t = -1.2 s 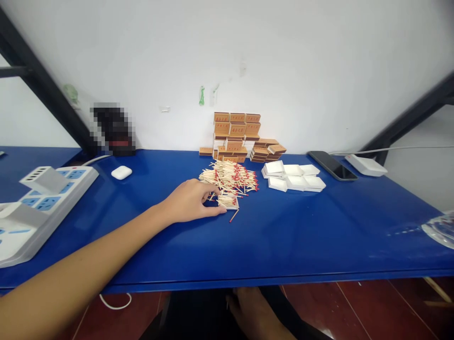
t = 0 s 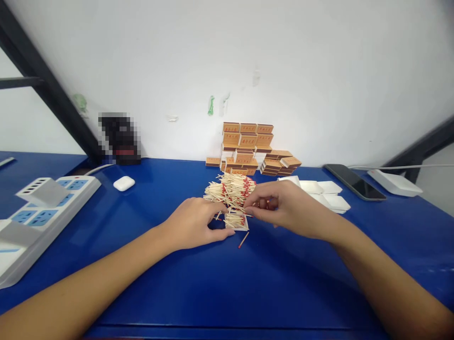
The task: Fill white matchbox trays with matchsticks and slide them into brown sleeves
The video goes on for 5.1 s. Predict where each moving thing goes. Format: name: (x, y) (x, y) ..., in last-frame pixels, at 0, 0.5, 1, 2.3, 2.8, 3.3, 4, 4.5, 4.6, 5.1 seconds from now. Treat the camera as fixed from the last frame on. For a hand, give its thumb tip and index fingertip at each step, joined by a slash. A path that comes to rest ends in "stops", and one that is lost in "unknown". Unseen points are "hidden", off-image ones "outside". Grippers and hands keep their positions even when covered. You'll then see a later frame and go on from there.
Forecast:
right hand: (248, 208)/(249, 214) (242, 219)/(238, 220) (233, 211)/(239, 219) (244, 211)/(246, 217) (254, 230)/(254, 230) (257, 215)/(258, 218) (261, 227)/(258, 230) (265, 222)/(265, 227) (266, 222)/(267, 226) (243, 223)/(246, 230)

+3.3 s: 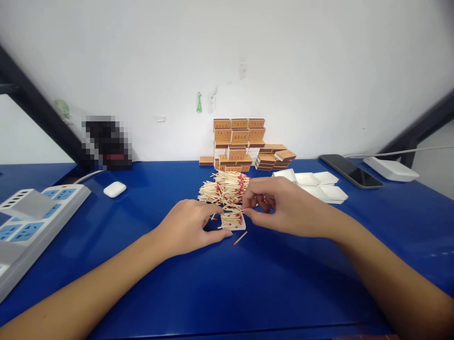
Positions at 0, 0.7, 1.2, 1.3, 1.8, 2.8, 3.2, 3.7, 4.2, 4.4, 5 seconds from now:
left hand: (229, 232)/(225, 216) (228, 232)/(224, 216) (229, 231)/(222, 218) (229, 231)/(223, 218) (231, 232)/(227, 218) (229, 234)/(222, 224) (230, 234)/(220, 224) (229, 234)/(218, 226) (229, 234)/(222, 222) (230, 234)/(223, 222) (229, 236)/(220, 227)
right hand: (251, 212)/(253, 215) (256, 225)/(253, 228) (260, 220)/(260, 224) (261, 219)/(262, 224) (238, 222)/(242, 229) (232, 222)/(231, 228) (238, 221)/(239, 225) (234, 222)/(237, 227) (235, 224)/(234, 232) (236, 221)/(235, 227) (234, 225)/(233, 233)

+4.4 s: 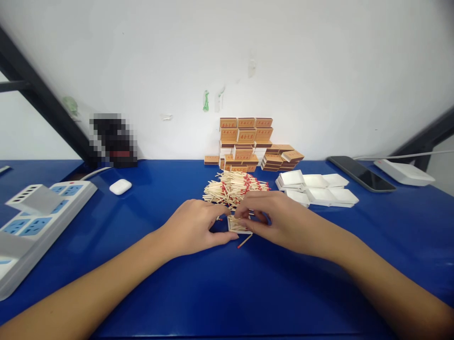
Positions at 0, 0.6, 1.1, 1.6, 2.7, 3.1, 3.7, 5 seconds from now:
right hand: (243, 221)/(241, 228) (240, 226)/(239, 234) (239, 228)/(238, 234) (239, 228)/(240, 234) (244, 215)/(243, 221) (246, 220)/(244, 224) (245, 220)/(249, 227) (246, 229)/(236, 238)

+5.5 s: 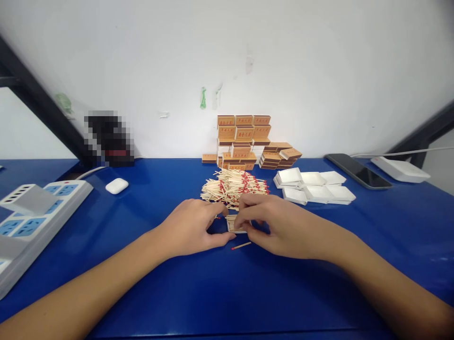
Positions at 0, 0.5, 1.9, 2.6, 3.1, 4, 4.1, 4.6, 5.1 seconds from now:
single red-tipped matchstick: (241, 246) (241, 246) (241, 246) (247, 244) (240, 206) hidden hidden hidden hidden
right hand: (251, 226)/(240, 234) (239, 219)/(241, 222) (241, 221)/(241, 226) (252, 243)/(259, 247) (251, 209)/(249, 217) (244, 223)/(246, 229) (243, 224)/(246, 229) (246, 215)/(249, 220) (251, 180)/(250, 182)

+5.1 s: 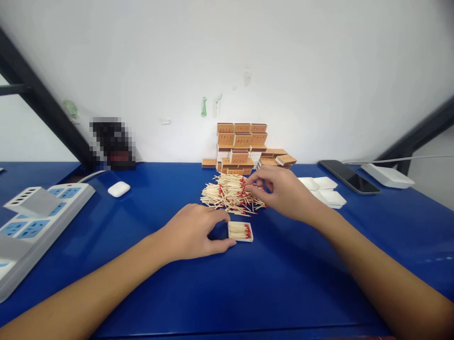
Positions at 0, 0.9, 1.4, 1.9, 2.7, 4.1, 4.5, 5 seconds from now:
small bunch of red-tipped matchsticks: (245, 185) (238, 175) (237, 224) stops
right hand: (249, 187)/(248, 189) (240, 179)/(246, 181) (240, 226)/(242, 228) (245, 222)/(246, 224) (241, 220)/(238, 227) (243, 220)/(247, 225) (240, 219)/(246, 224) (238, 218)/(243, 223)

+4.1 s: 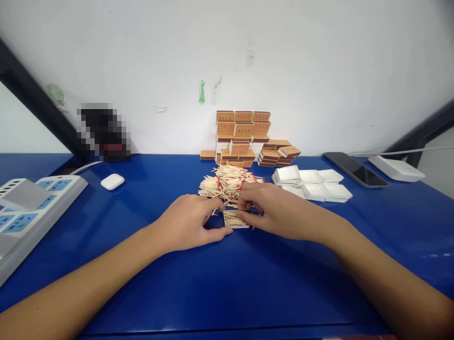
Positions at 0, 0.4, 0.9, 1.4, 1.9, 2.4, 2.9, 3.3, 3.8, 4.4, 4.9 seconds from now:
right hand: (242, 213)/(247, 218) (239, 212)/(245, 218) (237, 211)/(242, 216) (244, 226)/(248, 225) (240, 220)/(243, 220) (248, 219)/(250, 221) (250, 221)/(250, 222) (247, 219)/(247, 223) (246, 216)/(248, 220) (242, 215)/(246, 220) (241, 215)/(247, 219)

